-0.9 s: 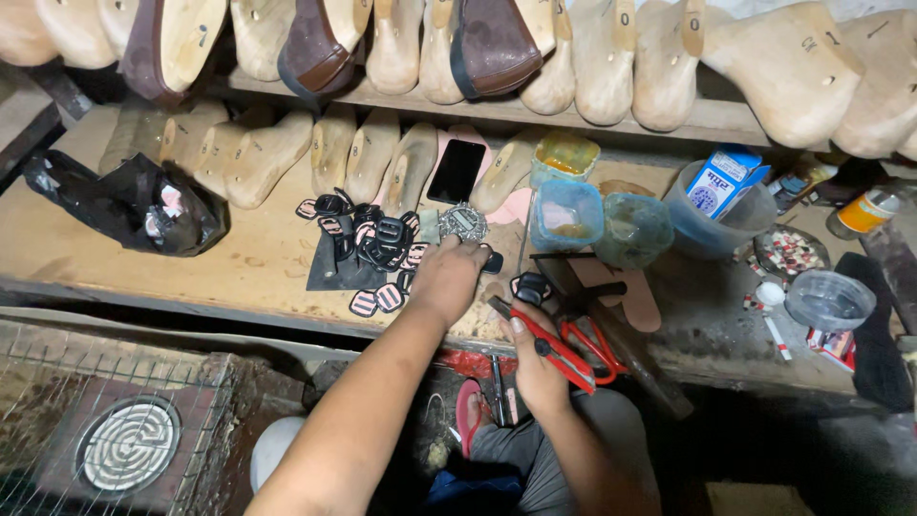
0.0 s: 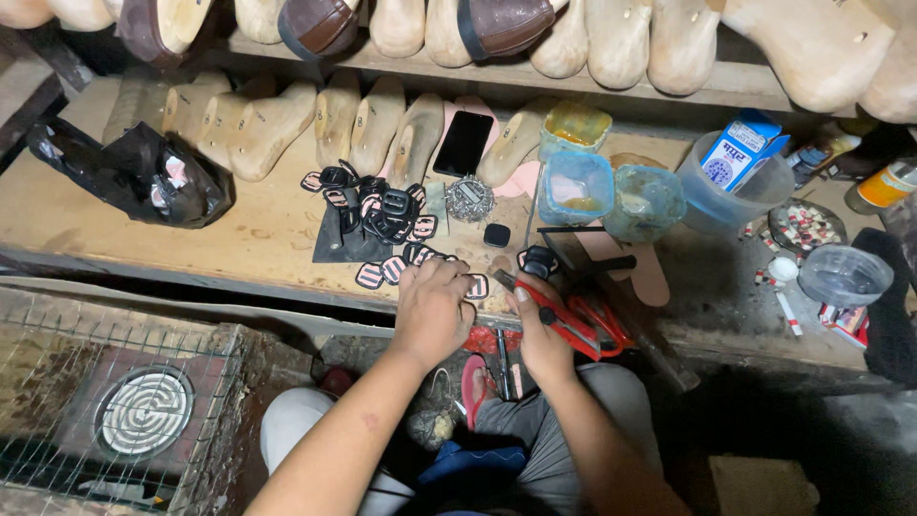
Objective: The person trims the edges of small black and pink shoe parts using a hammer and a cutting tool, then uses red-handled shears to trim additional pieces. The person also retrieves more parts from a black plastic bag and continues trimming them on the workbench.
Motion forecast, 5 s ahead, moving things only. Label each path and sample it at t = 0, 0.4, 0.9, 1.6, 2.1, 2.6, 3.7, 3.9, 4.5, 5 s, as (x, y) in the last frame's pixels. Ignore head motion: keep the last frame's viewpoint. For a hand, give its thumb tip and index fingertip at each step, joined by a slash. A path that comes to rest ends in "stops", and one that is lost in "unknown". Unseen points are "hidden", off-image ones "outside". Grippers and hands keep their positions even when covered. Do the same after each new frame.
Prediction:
red-handled pliers: (549, 314) (538, 305) (527, 308) (538, 296) (510, 323) (514, 324) (523, 324) (523, 329) (525, 338) (556, 335)
left hand: (463, 305)/(472, 286) (474, 309)/(471, 297) (475, 307)/(474, 296) (476, 304)/(472, 297) (474, 308)/(469, 305) (472, 307)/(472, 301) (466, 279)/(457, 268) (466, 280)/(457, 274) (462, 288)/(456, 286) (460, 275)/(455, 265)
right hand: (523, 295)/(518, 280) (507, 292)/(505, 277) (496, 294)/(496, 280) (505, 292)/(502, 277) (486, 308)/(482, 293) (487, 308)/(483, 288) (500, 309)/(497, 286) (501, 316)/(496, 290) (500, 321)/(498, 297) (528, 317)/(530, 296)

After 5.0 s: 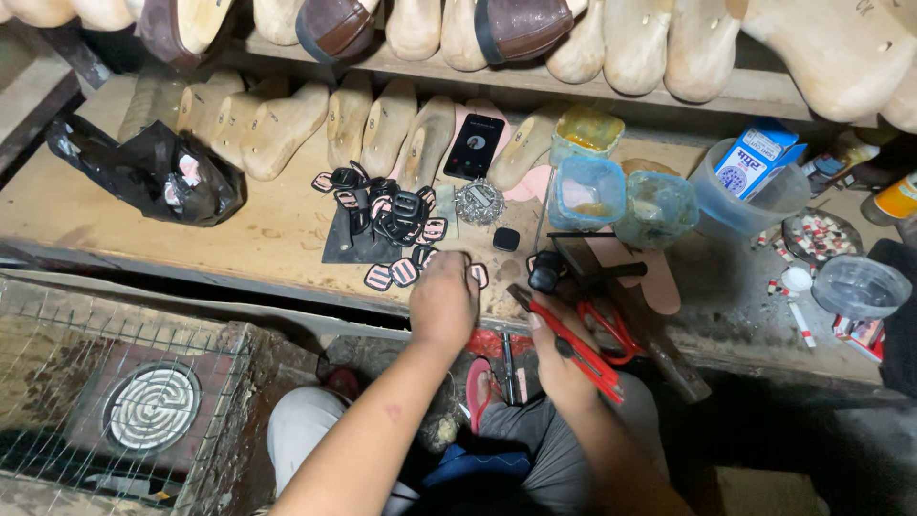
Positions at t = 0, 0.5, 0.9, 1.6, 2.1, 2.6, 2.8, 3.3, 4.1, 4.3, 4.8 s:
red-handled pliers: (565, 341) (596, 351) (599, 348) (576, 337) (559, 321) (557, 320) (551, 320) (559, 315) (557, 335) (558, 344) (544, 335)
black and pink buckle piece: (506, 239) (506, 237) (507, 235) (495, 284) (497, 298) stops
left hand: (468, 278)/(464, 268) (505, 255)/(506, 246) (510, 257)/(502, 249) (491, 287)/(493, 266) (493, 320)/(491, 304) (492, 316)/(496, 306) (492, 315)/(497, 307) (496, 309)/(497, 291) (489, 295)/(487, 291) (489, 292)/(491, 293) (488, 287)/(490, 293)
right hand: (536, 322)/(538, 301) (567, 321)/(567, 303) (569, 320)/(569, 302) (548, 312)/(545, 294) (529, 304)/(528, 289) (523, 309)/(524, 292) (518, 306)/(518, 291) (527, 310)/(526, 297) (525, 320)/(527, 302) (526, 323)/(529, 302) (513, 316)/(516, 294)

